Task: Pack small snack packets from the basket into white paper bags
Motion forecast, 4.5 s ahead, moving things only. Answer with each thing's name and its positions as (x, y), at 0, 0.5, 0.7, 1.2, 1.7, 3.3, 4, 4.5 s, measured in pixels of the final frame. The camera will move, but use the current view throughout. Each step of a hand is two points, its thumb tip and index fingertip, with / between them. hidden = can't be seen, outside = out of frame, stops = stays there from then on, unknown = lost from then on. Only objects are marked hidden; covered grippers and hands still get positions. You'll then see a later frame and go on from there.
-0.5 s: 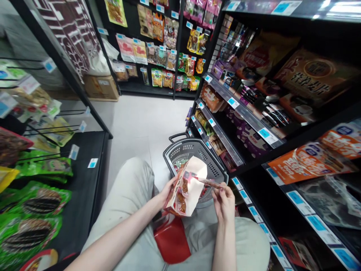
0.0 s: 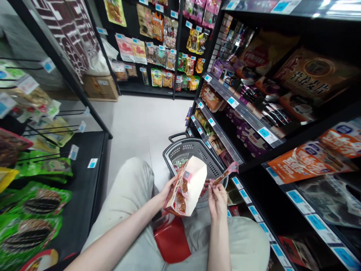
white paper bag with red-orange print: (188, 186) (188, 186) (187, 186) (188, 186) (187, 186) (188, 186) (187, 190) (188, 197)
pink snack packet: (223, 175) (212, 176) (214, 176) (215, 179) (217, 181) (220, 198) hidden hidden
second pink snack packet: (185, 184) (185, 184) (184, 184) (185, 184) (185, 184) (185, 183) (189, 192) (191, 200)
left hand: (178, 177)/(187, 183) (178, 177)/(188, 182) (178, 177)/(188, 183) (179, 177)/(188, 184) (178, 177)/(188, 183) (178, 177)/(188, 184) (181, 180)/(187, 189) (184, 184)/(189, 192)
right hand: (215, 186)/(217, 189) (206, 190)/(214, 175) (206, 190)/(208, 181) (208, 186)/(208, 181) (214, 185)/(213, 181) (221, 195)/(222, 193) (186, 191)/(187, 187) (195, 196)/(192, 186)

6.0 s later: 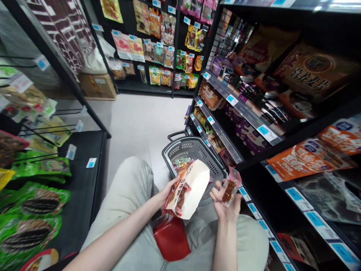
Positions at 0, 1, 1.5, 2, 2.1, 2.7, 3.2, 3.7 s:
second pink snack packet: (230, 187) (217, 191) hidden hidden hidden hidden hidden hidden
red-topped clear snack packet: (182, 197) (181, 195) (182, 194) (179, 208) (181, 207) (194, 186) (212, 188) (215, 189)
right hand: (238, 192)/(225, 181) (216, 193)/(216, 193) (224, 185)/(224, 181) (183, 195)/(184, 187) (185, 197)/(186, 191) (197, 185)/(198, 181) (209, 185)/(214, 179) (217, 185)/(217, 179)

